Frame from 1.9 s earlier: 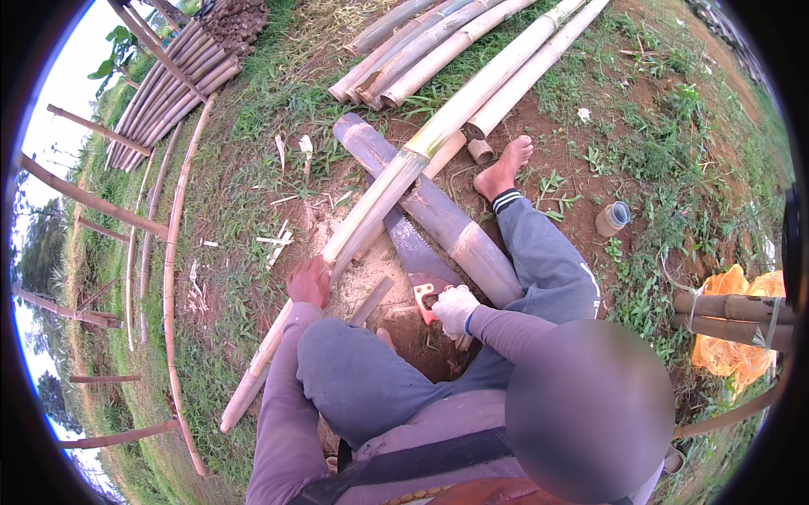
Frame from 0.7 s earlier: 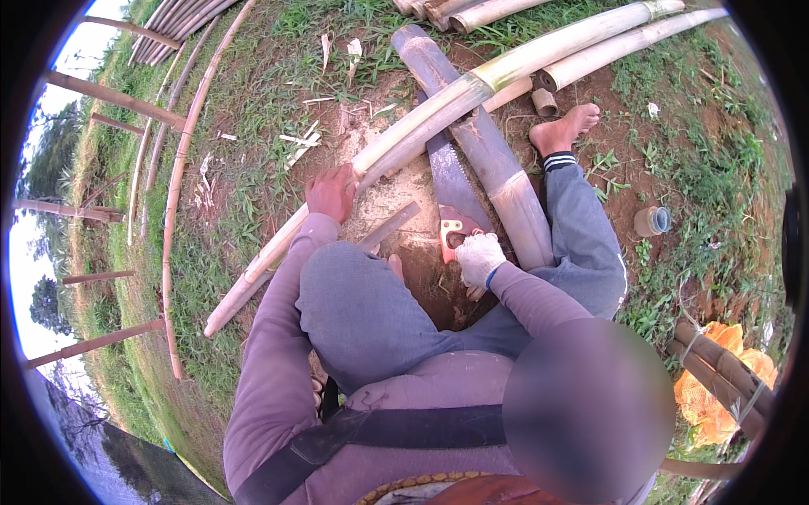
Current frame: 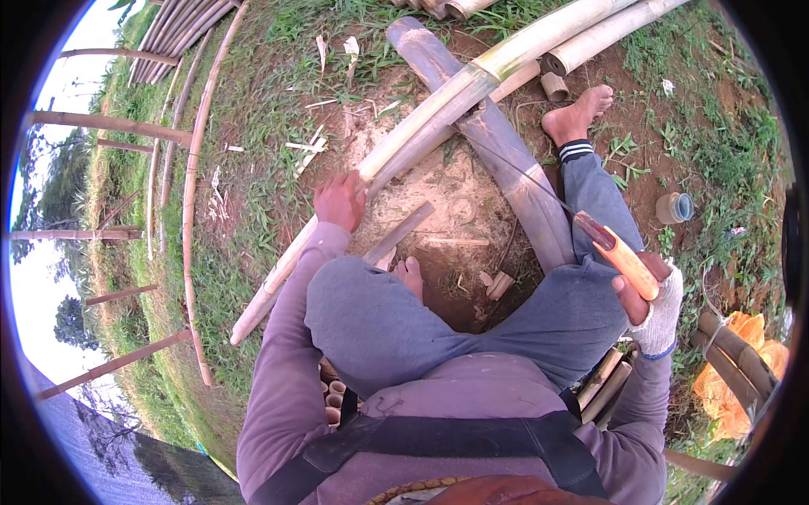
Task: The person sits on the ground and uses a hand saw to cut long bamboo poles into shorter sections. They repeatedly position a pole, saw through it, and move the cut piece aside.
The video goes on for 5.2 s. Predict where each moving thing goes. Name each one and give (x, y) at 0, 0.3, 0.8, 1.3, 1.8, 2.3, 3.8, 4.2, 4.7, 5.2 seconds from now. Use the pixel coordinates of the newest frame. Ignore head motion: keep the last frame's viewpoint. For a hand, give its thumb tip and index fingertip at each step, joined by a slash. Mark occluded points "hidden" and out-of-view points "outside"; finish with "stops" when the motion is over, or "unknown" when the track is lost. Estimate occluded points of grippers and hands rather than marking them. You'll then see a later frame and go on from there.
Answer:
hand saw with orange handle: (571, 212) (571, 187) (581, 120) (552, 82) (559, 80) (557, 85) (524, 115) (622, 115) (616, 140) (613, 150)
pale split bamboo strip: (358, 177) (357, 179) (348, 203) (364, 208) (358, 202) (356, 205) (356, 191) (396, 269) (392, 271) (415, 249)
left hand: (365, 190)/(359, 169) (363, 193)/(354, 171) (369, 190)/(357, 167) (392, 202)/(376, 170) (393, 201)/(380, 170) (385, 208)/(376, 182) (379, 186)/(370, 160) (405, 272)/(402, 245) (384, 261)/(375, 257) (397, 246)/(387, 243)
right hand: (618, 279)/(627, 261) (635, 254)/(639, 230) (621, 187)/(610, 194) (610, 183)/(618, 170) (609, 181)/(628, 157) (607, 183)/(628, 159) (567, 164)/(567, 153) (624, 179)/(639, 169) (586, 172)/(614, 160) (437, 240)/(419, 210)

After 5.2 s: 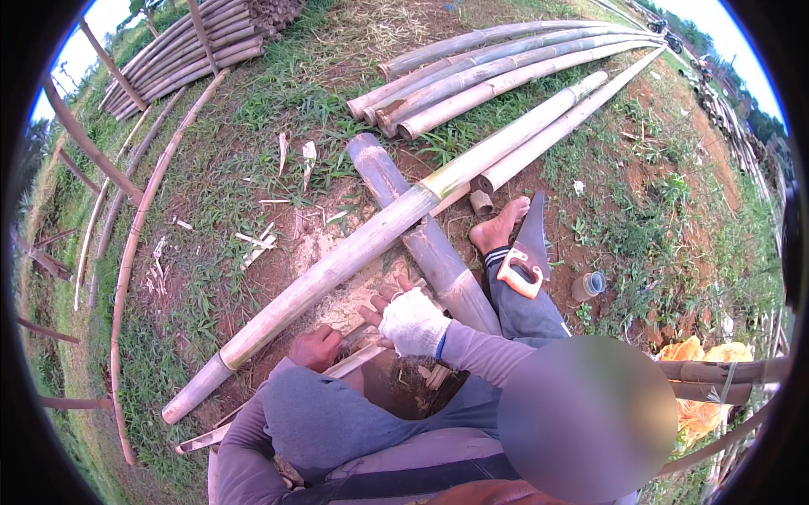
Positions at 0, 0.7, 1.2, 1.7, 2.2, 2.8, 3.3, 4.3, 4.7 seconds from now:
thin brownish bamboo slat: (350, 336) (463, 139) (496, 186) (477, 147) (497, 148) (505, 143) (462, 153) (462, 162) (504, 128)
left hand: (343, 345)/(334, 342) (326, 307)/(314, 286) (412, 277)/(413, 256) (410, 209)/(403, 193) (430, 190)/(423, 177) (428, 186)/(420, 172) (427, 177)/(419, 168) (432, 178)/(423, 172) (425, 178)/(420, 171)
right hand: (384, 338)/(368, 312) (453, 271)/(459, 262) (418, 252)/(416, 248) (533, 329)/(552, 311) (541, 330)/(556, 321) stops

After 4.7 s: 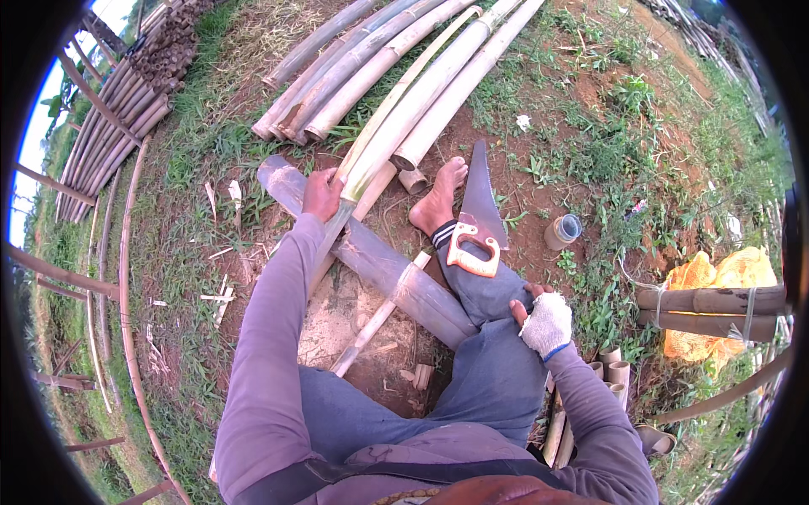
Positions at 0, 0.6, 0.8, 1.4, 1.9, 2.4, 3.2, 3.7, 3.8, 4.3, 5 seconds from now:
thin brownish bamboo slat: (393, 97) (403, 100) (400, 100) (385, 124) (370, 144) (340, 152) outside (252, 500) (259, 488) (215, 496) (215, 496)
left hand: (343, 179)/(338, 171) (347, 181)/(340, 170) (348, 181)/(339, 170) (348, 180)/(340, 171) (351, 180)/(340, 174) (300, 191)/(296, 195) (282, 466)/(301, 460) (300, 435)/(317, 429) (301, 438)/(316, 428) (290, 434)/(303, 429) (278, 407)/(276, 415)
right hand: (516, 307)/(532, 289) (516, 308)/(532, 289) (516, 308)/(532, 289) (519, 305)/(533, 286) (522, 303)/(534, 285) (523, 302)/(535, 285) (475, 249)/(475, 225) (480, 253)/(485, 231) (476, 254)/(482, 234) (475, 262)/(481, 244) (473, 267)/(481, 250)

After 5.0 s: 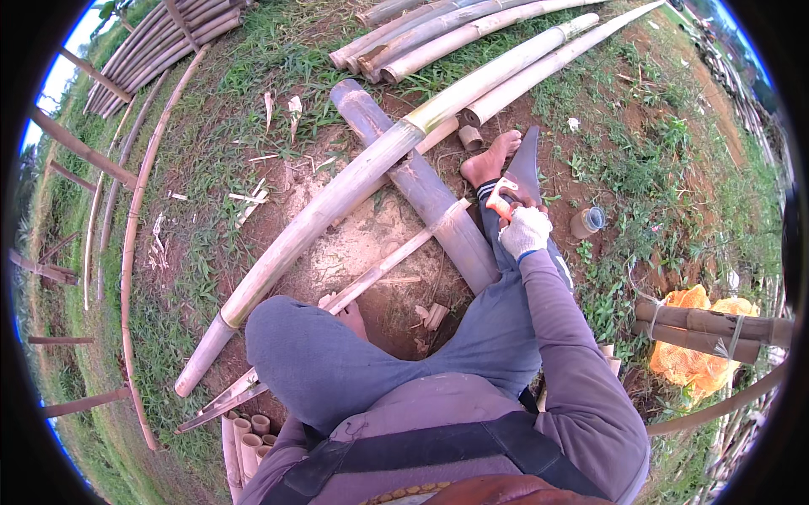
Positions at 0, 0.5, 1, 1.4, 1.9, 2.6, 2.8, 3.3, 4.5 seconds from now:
long thick pale green bamboo pole: (386, 150) (389, 151) (393, 151) (390, 118) (413, 121) (393, 132) (393, 148) (391, 144) (403, 137)
left hand: (270, 329)/(264, 338) (257, 312)/(232, 282) (250, 311)/(228, 287) (259, 240)/(241, 210) (342, 188)/(318, 150) (172, 335)/(184, 334) (200, 343)/(209, 336) (234, 287)/(246, 284) (285, 289)/(260, 265)
right hand: (505, 223)/(514, 209) (506, 224)/(515, 210) (506, 227)/(515, 210) (505, 222)/(515, 208) (509, 220)/(518, 204) (346, 209)/(361, 197) (351, 242)/(363, 227) (457, 217)/(469, 195) (348, 243)/(360, 229)

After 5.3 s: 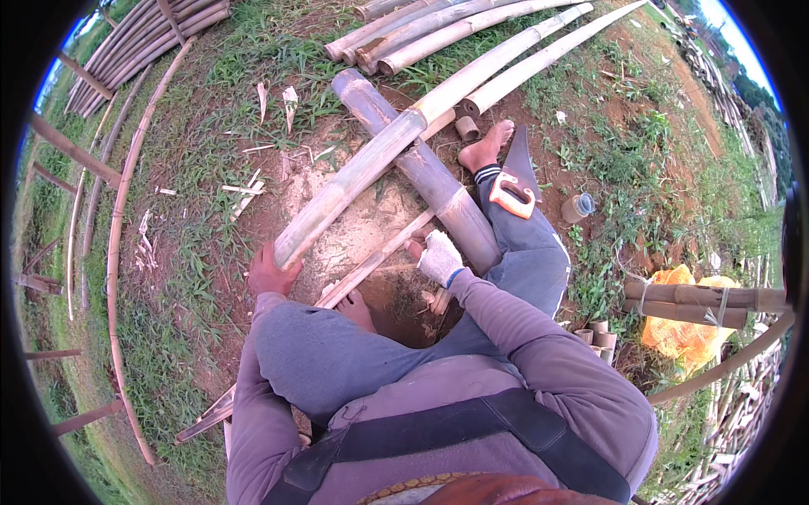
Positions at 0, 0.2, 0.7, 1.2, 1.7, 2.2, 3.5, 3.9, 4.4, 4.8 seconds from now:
hand saw with orange handle: (517, 174) (517, 174) (517, 174) (544, 166) (445, 183) (380, 218) (371, 207) (344, 179) (350, 189) (412, 247)
long thick pale green bamboo pole: (417, 117) (413, 117) (433, 95) (440, 101) (442, 109) (442, 109) (422, 110) (424, 112) (421, 109) (412, 112)
left hand: (296, 266)/(269, 243) (300, 262)/(275, 241) (346, 216)/(322, 188) (335, 227)/(309, 199) (311, 202)/(293, 167) (287, 198)/(273, 161) (344, 213)/(324, 196) stops
right hand: (405, 247)/(414, 238) (408, 256)/(415, 246) (457, 235)/(467, 214) (536, 190)/(547, 186) (487, 242)/(488, 234) (411, 253)/(416, 239) (411, 243)/(411, 221) (377, 215)/(378, 198) (391, 227)/(393, 211) (453, 296)/(454, 271)

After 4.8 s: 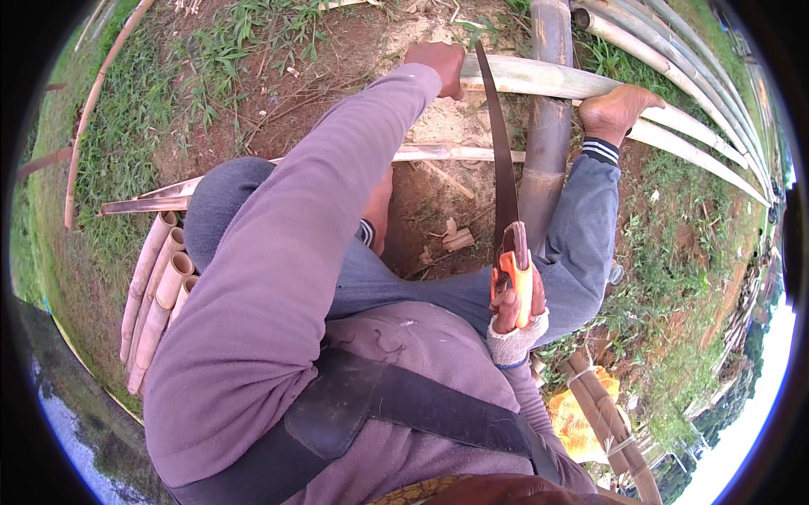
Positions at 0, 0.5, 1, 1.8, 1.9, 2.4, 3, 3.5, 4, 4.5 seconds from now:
hand saw with orange handle: (504, 189) (508, 186) (507, 166) (504, 105) (517, 181) (503, 119) (506, 136) (503, 91) (500, 69) (504, 80)
right hand: (509, 273)/(518, 246) (515, 268)/(524, 242) (516, 241)/(529, 217) (520, 174)/(532, 172) (523, 286)/(526, 280) (516, 194)/(522, 195) (516, 220)/(522, 216) (517, 152)/(528, 155) (512, 121)/(521, 126) (520, 139)/(527, 143)

